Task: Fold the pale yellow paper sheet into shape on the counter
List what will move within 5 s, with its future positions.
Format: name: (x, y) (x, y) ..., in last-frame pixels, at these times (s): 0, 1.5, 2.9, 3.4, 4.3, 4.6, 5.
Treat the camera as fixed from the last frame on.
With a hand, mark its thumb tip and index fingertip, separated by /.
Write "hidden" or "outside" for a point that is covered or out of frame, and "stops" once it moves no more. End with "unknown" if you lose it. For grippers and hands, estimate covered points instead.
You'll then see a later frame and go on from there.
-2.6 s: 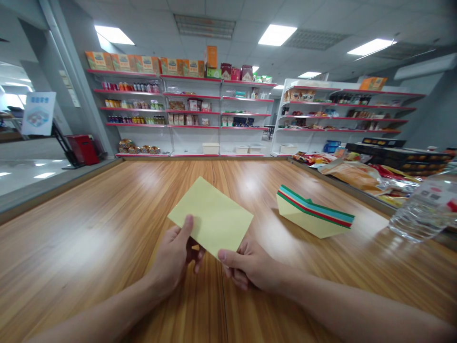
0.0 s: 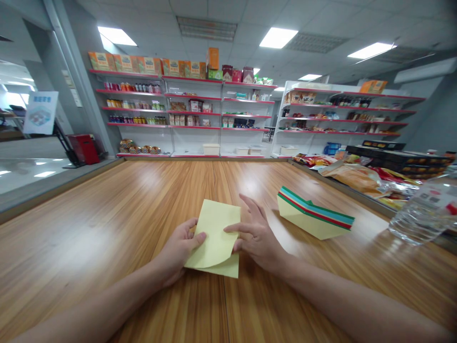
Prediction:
pale yellow paper sheet: (216, 237) (222, 255) (227, 251) stops
left hand: (213, 233)/(214, 224) (218, 243)/(206, 254) (218, 242)/(206, 250) (209, 232)/(199, 239) (206, 229)/(199, 241) (216, 235)/(220, 230) (213, 235)/(222, 229)
right hand: (228, 245)/(226, 234) (227, 254)/(222, 236) (231, 243)/(229, 243) (234, 234)/(233, 246) (236, 231)/(235, 244) (237, 231)/(232, 240) (237, 230)/(232, 240)

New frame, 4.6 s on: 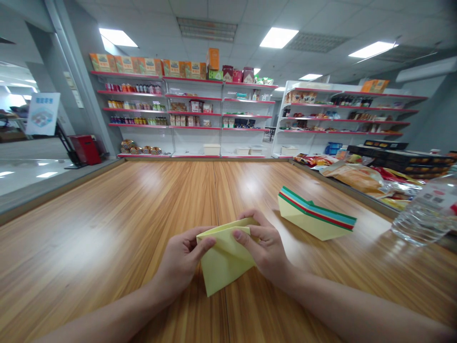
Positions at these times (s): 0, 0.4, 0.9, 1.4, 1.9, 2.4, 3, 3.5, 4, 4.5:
pale yellow paper sheet: (226, 254) (227, 256) (227, 258) (227, 258) (227, 261) (227, 262) (226, 271) stops
left hand: (216, 237)/(220, 231) (213, 236)/(223, 230) (215, 241)/(224, 233) (213, 240)/(222, 232) (216, 245)/(226, 254) (214, 243)/(225, 258) (223, 256)/(219, 273) (222, 257)/(215, 277) (222, 253)/(211, 275) (219, 250)/(210, 273)
right hand: (237, 232)/(232, 242) (237, 232)/(232, 241) (239, 230)/(234, 242) (238, 231)/(234, 243) (238, 233)/(235, 246) (239, 234)/(236, 247) (235, 239)/(240, 255) (234, 239)/(239, 255) (234, 238)/(239, 256) (235, 236)/(236, 250)

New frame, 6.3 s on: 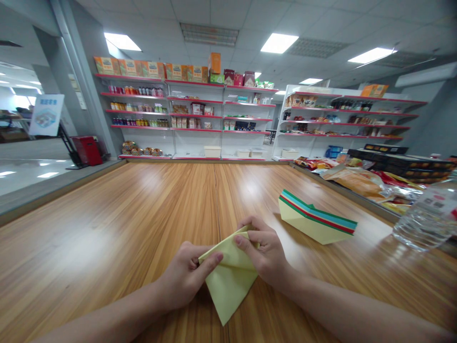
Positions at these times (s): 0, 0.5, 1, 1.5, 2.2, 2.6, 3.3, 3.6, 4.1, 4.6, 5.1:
pale yellow paper sheet: (229, 272) (229, 272) (227, 258) (233, 248) (235, 253) (234, 255) (233, 258) (232, 258) (232, 261) (232, 275) (232, 276)
left hand: (223, 256)/(214, 278) (217, 250)/(204, 277) (212, 236)/(211, 265) (223, 243)/(224, 250) (213, 239)/(216, 231) (212, 239)/(214, 250) (205, 240)/(208, 250) (206, 240)/(208, 249) (206, 241)/(205, 253) (216, 251)/(205, 279) (211, 247)/(197, 292)
right hand: (239, 237)/(238, 252) (238, 236)/(241, 254) (238, 228)/(241, 244) (246, 223)/(244, 236) (248, 226)/(247, 242) (246, 228)/(246, 244) (246, 229)/(250, 248) (246, 230)/(246, 246) (245, 231)/(242, 244) (242, 239)/(239, 253) (240, 237)/(237, 253)

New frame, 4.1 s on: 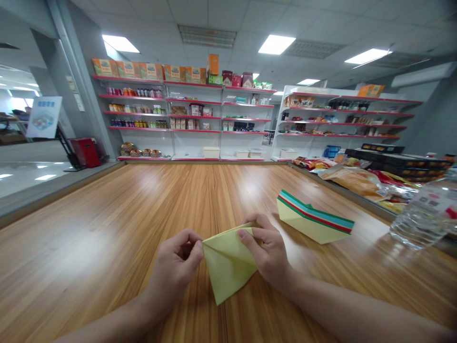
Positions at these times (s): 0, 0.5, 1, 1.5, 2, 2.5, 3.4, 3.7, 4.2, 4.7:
pale yellow paper sheet: (229, 261) (229, 275) (229, 276) (232, 282) (229, 272) (224, 271) (223, 270) (222, 266) (219, 263) (219, 263)
left hand: (203, 242)/(202, 254) (214, 251)/(202, 280) (208, 248)/(194, 292) (208, 249)/(191, 303) (223, 267)/(229, 276) (220, 258)/(218, 279) (219, 255)/(219, 274) (217, 257)/(209, 283) (212, 252)/(206, 275) (212, 252)/(202, 279)
right hand: (242, 232)/(240, 245) (238, 240)/(236, 253) (237, 237)/(234, 253) (234, 239)/(233, 256) (238, 234)/(238, 253) (236, 241)/(235, 254) (235, 239)/(235, 253) (232, 237)/(237, 255) (233, 239)/(243, 262) (234, 241)/(247, 264)

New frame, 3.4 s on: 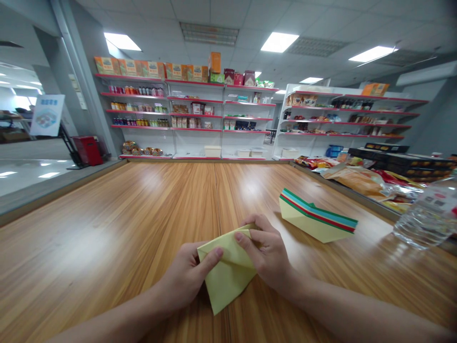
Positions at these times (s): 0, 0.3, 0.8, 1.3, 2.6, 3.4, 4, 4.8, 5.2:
left hand: (224, 250)/(223, 270) (221, 253)/(213, 278) (217, 247)/(210, 270) (217, 248)/(207, 274) (214, 246)/(208, 273) (214, 248)/(200, 275) stops
right hand: (240, 235)/(239, 249) (236, 234)/(241, 251) (237, 236)/(248, 258) (238, 237)/(251, 260) stops

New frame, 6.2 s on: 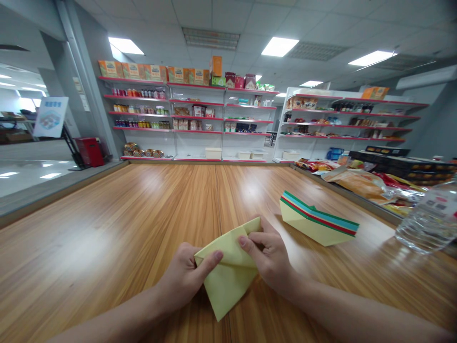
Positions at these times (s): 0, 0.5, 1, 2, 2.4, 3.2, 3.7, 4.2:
left hand: (220, 254)/(204, 280) (222, 260)/(201, 287) (226, 258)/(223, 280) (227, 256)/(229, 268) (218, 246)/(219, 270) (222, 245)/(229, 248) (224, 245)/(230, 237) (212, 240)/(226, 237)

